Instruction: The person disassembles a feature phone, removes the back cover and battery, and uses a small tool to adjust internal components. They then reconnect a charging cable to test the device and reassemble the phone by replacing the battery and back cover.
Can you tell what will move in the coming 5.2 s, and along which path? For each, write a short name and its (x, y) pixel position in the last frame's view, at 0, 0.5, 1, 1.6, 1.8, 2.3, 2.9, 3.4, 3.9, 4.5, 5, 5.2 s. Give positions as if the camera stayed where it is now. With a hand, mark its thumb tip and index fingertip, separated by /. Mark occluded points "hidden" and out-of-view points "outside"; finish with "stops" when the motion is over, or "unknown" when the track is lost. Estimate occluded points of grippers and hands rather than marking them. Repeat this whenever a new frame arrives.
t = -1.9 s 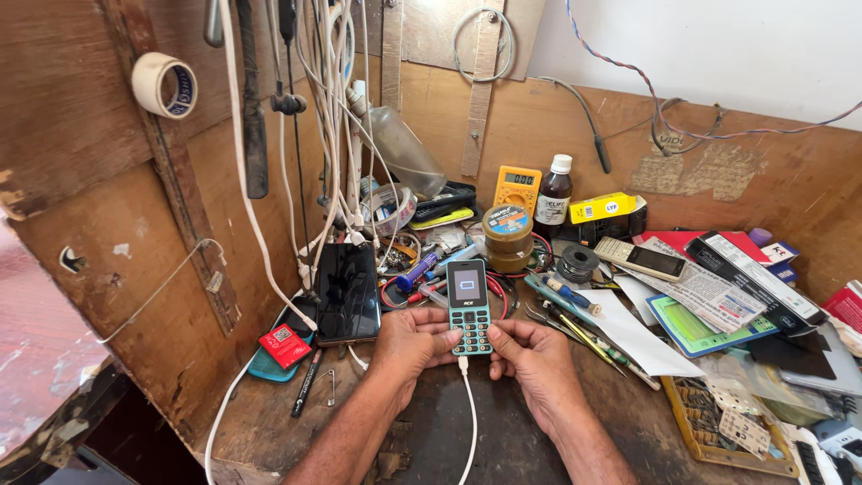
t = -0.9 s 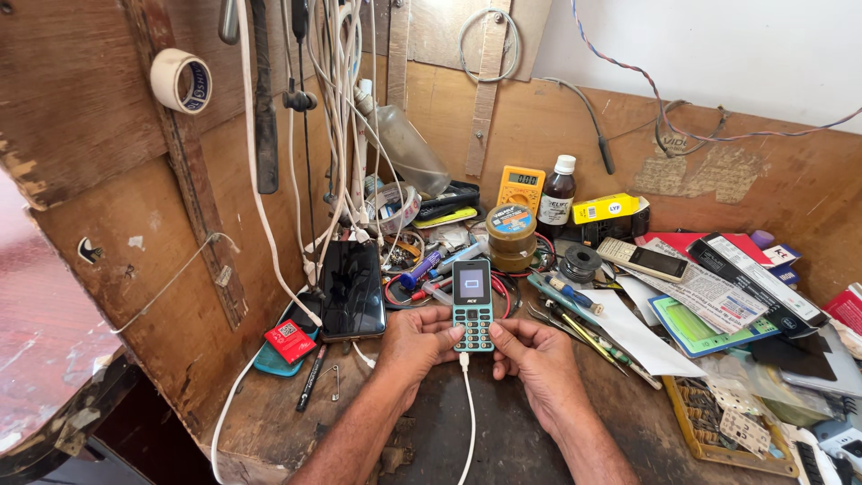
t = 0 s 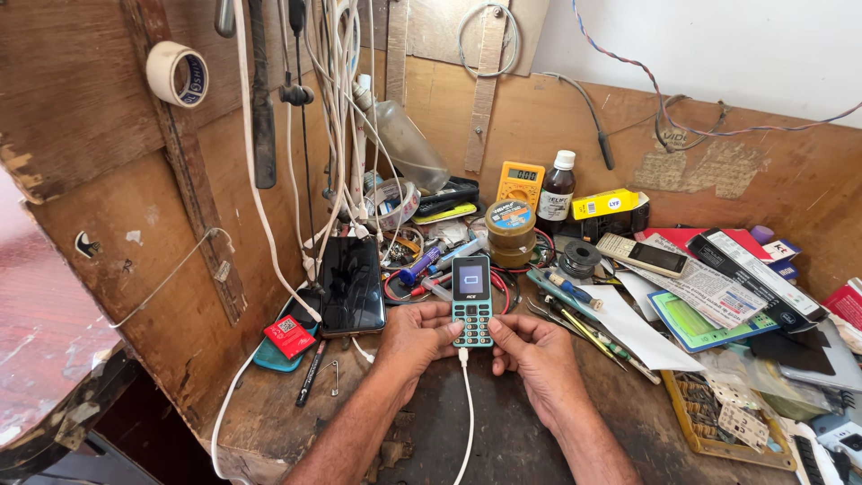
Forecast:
light teal keypad phone: (471, 302) (472, 304) (474, 304) (475, 301) (474, 301) (473, 302) (436, 293) (432, 283) (436, 296) stops
left hand: (459, 324)/(464, 312) (462, 324)/(466, 311) (465, 327)/(468, 312) (465, 323)/(469, 310) (465, 324)/(468, 311) (461, 320)/(466, 309) (435, 311)/(430, 306) (458, 336)/(448, 292) (293, 372)/(301, 334) (277, 375)/(284, 355) (284, 369)/(288, 333) (284, 378)/(287, 345)

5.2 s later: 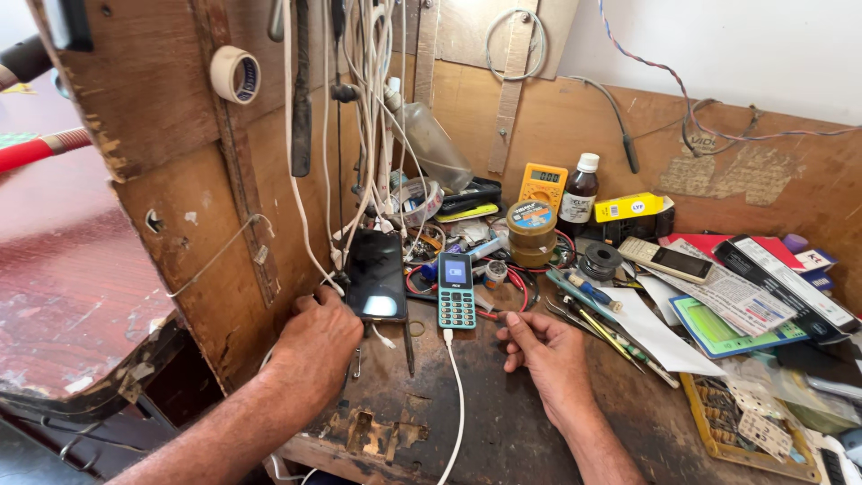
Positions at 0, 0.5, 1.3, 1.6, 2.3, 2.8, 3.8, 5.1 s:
black feature phone body: hidden hidden (375, 303) (420, 318) (591, 318) (590, 319) (580, 329) (585, 329)
teal phone back cover: hidden hidden (376, 300) (420, 317) (591, 328) (597, 321) (585, 329) (586, 312)
left hand: (313, 362)/(316, 331) (327, 338)/(318, 318) (343, 355)/(337, 339) (415, 303)/(414, 303) (570, 355)/(573, 280) (578, 297)/(594, 303) (583, 320)/(556, 295) (609, 337)/(565, 284)
right hand: (512, 316)/(500, 319) (511, 318)/(500, 320) (511, 319)/(500, 321) (513, 315)/(503, 320) (623, 312)/(598, 325) (602, 345)/(615, 323) (637, 339)/(636, 324) (620, 346)/(614, 323)

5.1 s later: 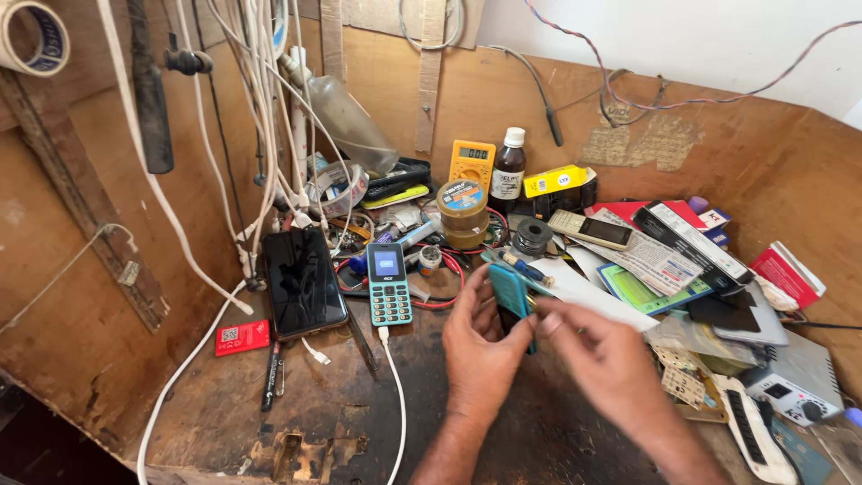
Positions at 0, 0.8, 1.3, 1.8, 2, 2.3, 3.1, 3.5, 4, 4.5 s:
teal phone back cover: (510, 292) (516, 311) (509, 315) (507, 316) (509, 317) (508, 313) (503, 302) stops
left hand: (533, 317)/(488, 265) (495, 294)/(492, 274) (493, 299)/(473, 273) (498, 304)/(473, 272) (501, 306)/(475, 270) (499, 303)/(474, 270) (510, 320)/(466, 275) (499, 313)/(469, 271) (500, 307)/(486, 269) (505, 302)/(489, 272)
right hand: (544, 325)/(537, 301) (530, 351)/(537, 317) (545, 348)/(530, 324) (542, 356)/(526, 335) (539, 353)/(528, 332) (532, 352)/(524, 331) (527, 340)/(520, 307) (524, 331)/(513, 312) (528, 322)/(519, 307) (521, 331)/(521, 308)

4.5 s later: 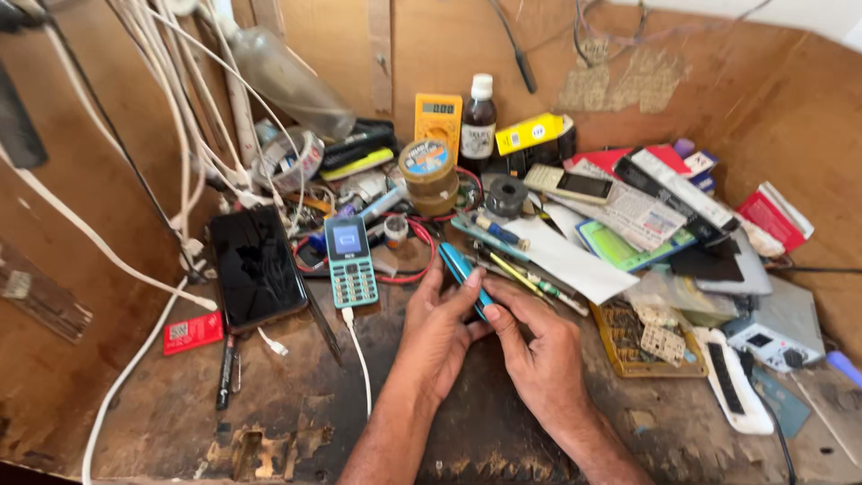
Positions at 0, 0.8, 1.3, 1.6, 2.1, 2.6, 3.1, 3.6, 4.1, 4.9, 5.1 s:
black feature phone body: (463, 282) (467, 298) (466, 292) (465, 293) (463, 291) (465, 294) (467, 295) (465, 295) (456, 301) (453, 298) (450, 297)
teal phone back cover: (469, 276) (473, 293) (474, 288) (473, 289) (472, 289) (469, 285) (471, 287) (471, 289) (479, 271) (496, 306) (488, 308)
left hand: (474, 276)/(459, 242) (474, 289)/(472, 261) (474, 287)/(466, 250) (468, 285)/(449, 246) (466, 284)/(459, 247) (448, 276)/(444, 246) (452, 281)/(440, 250) (460, 282)/(439, 247) (434, 282)/(448, 252) (423, 286)/(436, 245) (418, 284)/(441, 250)
right hand: (491, 306)/(491, 281) (489, 318)/(488, 300) (493, 318)/(492, 295) (487, 315)/(485, 287) (491, 312)/(489, 290) (504, 315)/(496, 294) (505, 324)/(498, 303) (507, 327)/(504, 291) (525, 316)/(521, 293) (522, 312)/(523, 292) (518, 310)/(520, 291)

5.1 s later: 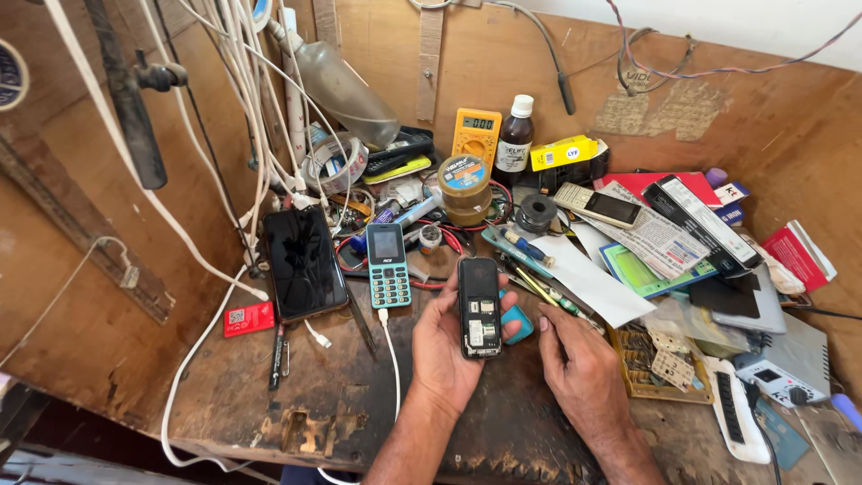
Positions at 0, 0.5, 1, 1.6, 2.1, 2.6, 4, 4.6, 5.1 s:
black feature phone body: (480, 307) (472, 313) (462, 314) (474, 317) (487, 320) (495, 329) (466, 289) stops
teal phone back cover: (515, 321) (510, 312) (507, 320) (563, 294) (541, 292) stops
small yellow-green screwdriver: (536, 287) (536, 287) (536, 287) (536, 287) (527, 279) (521, 277) (537, 280) (555, 276) (524, 272)
left hand: (451, 294)/(473, 262) (441, 290)/(476, 276) (442, 290)/(465, 287) (451, 292)/(471, 281) (479, 300)/(483, 274) (482, 305)/(469, 272) (462, 278)/(470, 265) (474, 295)/(465, 266) (477, 292)/(470, 270)
right hand: (543, 325)/(546, 307) (517, 328)/(527, 307) (511, 341)/(534, 311) (565, 289)/(575, 278) (536, 292)/(541, 282) (536, 291)/(540, 283) (522, 291)/(529, 282) (534, 283)/(601, 238) (508, 282)/(560, 234)

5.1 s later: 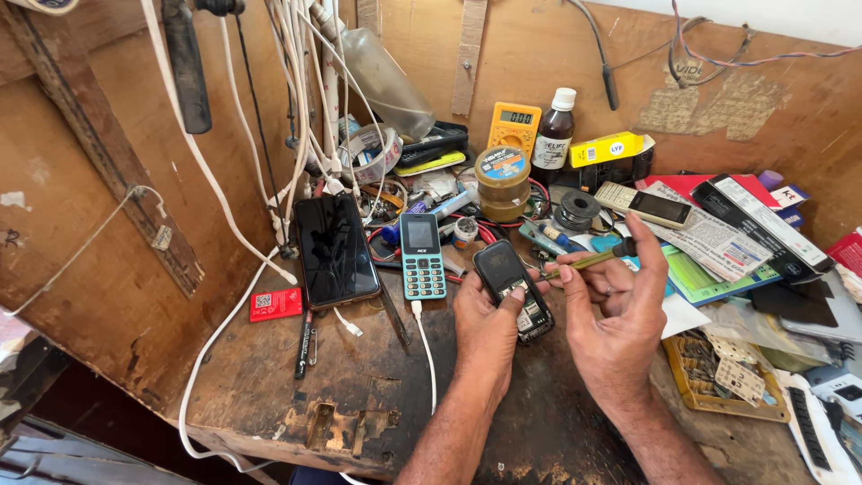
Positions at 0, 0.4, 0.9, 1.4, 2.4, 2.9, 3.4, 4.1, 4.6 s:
small yellow-green screwdriver: (585, 261) (575, 266) (572, 267) (590, 266) (539, 269) (540, 268) (541, 271) (545, 269) (550, 262)
left hand: (523, 286)/(515, 263) (523, 289)/(516, 266) (527, 291)/(519, 263) (529, 307)/(515, 257) (530, 307)/(524, 263) (534, 301)/(525, 260) (532, 301)/(525, 263) (531, 301)/(529, 268) (528, 308)/(531, 269)
right hand: (566, 271)/(630, 218) (558, 274)/(615, 220) (558, 276)/(617, 221) (573, 273)/(644, 222) (522, 286)/(553, 229) (521, 279)/(556, 226) (525, 285)/(560, 233) (529, 283)/(559, 232) (532, 270)/(566, 214)

